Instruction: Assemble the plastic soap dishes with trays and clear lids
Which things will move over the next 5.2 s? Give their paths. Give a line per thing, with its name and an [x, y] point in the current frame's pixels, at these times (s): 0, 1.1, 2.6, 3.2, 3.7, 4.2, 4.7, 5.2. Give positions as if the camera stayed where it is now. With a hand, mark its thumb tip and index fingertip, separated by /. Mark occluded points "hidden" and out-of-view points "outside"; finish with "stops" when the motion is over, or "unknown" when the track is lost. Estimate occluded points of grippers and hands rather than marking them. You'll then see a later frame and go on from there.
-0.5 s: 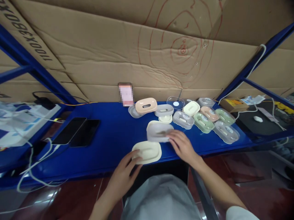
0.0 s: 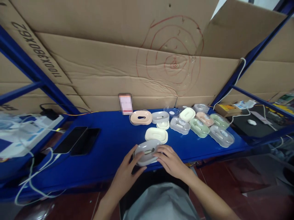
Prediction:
cream soap dish base: [157, 135] [157, 135] [157, 135] [157, 135] [157, 135] [157, 135] [149, 149] [147, 149]
gray slotted tray: [148, 151] [148, 150] [151, 156] [152, 156] [177, 109] [172, 111] stops
clear lid with sticker: [171, 112] [171, 111] [152, 153] [153, 153] [177, 107] [172, 110] stops
left hand: [143, 165]/[144, 153] [142, 161]/[143, 151] [147, 165]/[145, 149] [148, 165]/[146, 149] [147, 163]/[148, 150] [148, 163]/[150, 156] [149, 159]/[153, 148] [141, 159]/[144, 156]
right hand: [158, 160]/[153, 156] [167, 111]/[169, 108] [148, 171]/[145, 154] [153, 170]/[148, 155] [175, 113]/[175, 106] [164, 117]/[162, 115] [160, 134]/[155, 130] [168, 138]/[160, 138]

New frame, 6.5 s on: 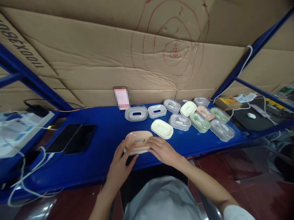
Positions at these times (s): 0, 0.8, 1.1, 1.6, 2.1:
right hand: [149, 151]/[144, 147] [153, 108]/[146, 106] [144, 106]/[138, 104] [146, 118]/[138, 105] [144, 115]/[141, 103]

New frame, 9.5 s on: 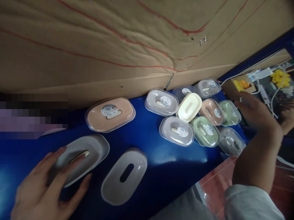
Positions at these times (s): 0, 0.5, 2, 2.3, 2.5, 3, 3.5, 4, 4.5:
cream soap dish base: [189, 107] [188, 107] [177, 132] stops
gray slotted tray: [81, 160] [86, 158] [126, 180] outside outside [129, 217] [129, 218] stops
clear lid with sticker: [184, 92] [184, 92] [180, 102] [182, 210] [166, 210] [141, 207] [129, 215] outside outside
right hand: [233, 103]/[230, 94] [195, 107]/[194, 90] [188, 107]/[183, 96] outside outside [162, 205]/[152, 206] [154, 210]/outside [158, 207]/outside [152, 219]/outside

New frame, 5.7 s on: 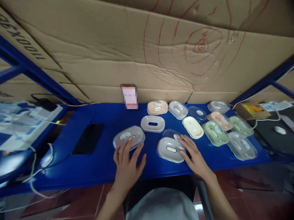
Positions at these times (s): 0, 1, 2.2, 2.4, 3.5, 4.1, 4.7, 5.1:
light gray slotted tray: [153, 123] [153, 123] [160, 137] [162, 139] [170, 141] [167, 145] [166, 146] [175, 134]
gray slotted tray: [129, 139] [119, 127] stops
clear lid with sticker: [128, 137] [118, 125] stops
clear lid with sticker: [198, 113] [198, 113] [198, 113] [198, 113] [198, 113] [185, 131] [166, 146] [171, 133]
gray soap dish with tray: [171, 150] [164, 149] [131, 144] stops
clear lid with sticker: [175, 137] [165, 146] [132, 142] stops
left hand: [141, 154]/[142, 143] [159, 160]/[163, 149] [154, 161]/[158, 153] [163, 157]/[167, 149] [161, 153]/[168, 149] [160, 159]/[165, 152] [161, 158]/[163, 145] [143, 156]/[142, 145]
right hand: [181, 152]/[178, 140] [175, 159]/[168, 151] [165, 147]/[162, 139] [176, 141]/[171, 131] [181, 143]/[177, 133] [187, 139]/[186, 131] [174, 159]/[162, 157] [205, 135]/[216, 125]

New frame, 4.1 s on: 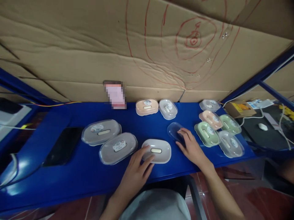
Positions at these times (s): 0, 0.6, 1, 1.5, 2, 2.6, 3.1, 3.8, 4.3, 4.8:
light gray slotted tray: [156, 151] [154, 153] [164, 140] [164, 140] [164, 140] [164, 140] [164, 140] [164, 140] [164, 140] [163, 150]
gray slotted tray: [102, 132] [102, 132] [102, 132] [102, 132] [102, 132] [102, 132] [102, 132] [102, 132] [103, 129] [114, 134]
clear lid with sticker: [100, 130] [100, 130] [100, 130] [100, 130] [100, 130] [100, 130] [100, 130] [100, 130] [101, 125] [101, 120]
clear lid with sticker: [177, 131] [156, 149] [161, 136] [161, 136] [161, 136] [166, 135] [168, 129] stops
gray soap dish with tray: [118, 149] [118, 149] [118, 149] [129, 137] [137, 123] [144, 125] [143, 125] [143, 128] stops
clear lid with sticker: [119, 146] [119, 146] [119, 146] [129, 134] [138, 121] [144, 123] [139, 119] [137, 119] stops
green soap dish with tray: [207, 134] [207, 134] [205, 131] [183, 130] [183, 130] [183, 130] [184, 125] [184, 121] [189, 122] [187, 120]
clear lid with sticker: [209, 132] [209, 132] [206, 129] [181, 126] [185, 117] [193, 109] stops
left hand: [150, 163]/[155, 156] [151, 162]/[154, 148] [131, 162]/[128, 151] [133, 151]/[132, 138] [135, 133]/[134, 124] [144, 130]/[143, 119] [146, 137]/[148, 130] [132, 109]/[120, 100] [118, 130]/[112, 117] [119, 137]/[117, 130]
right hand: [178, 140]/[177, 131] [165, 162]/[153, 161] [197, 135]/[208, 125] [200, 132]/[200, 121] [192, 124]/[188, 117] [169, 136]/[164, 127] [180, 133]/[180, 127] [181, 131]/[179, 121] [187, 127]/[184, 121] [162, 163]/[157, 151]

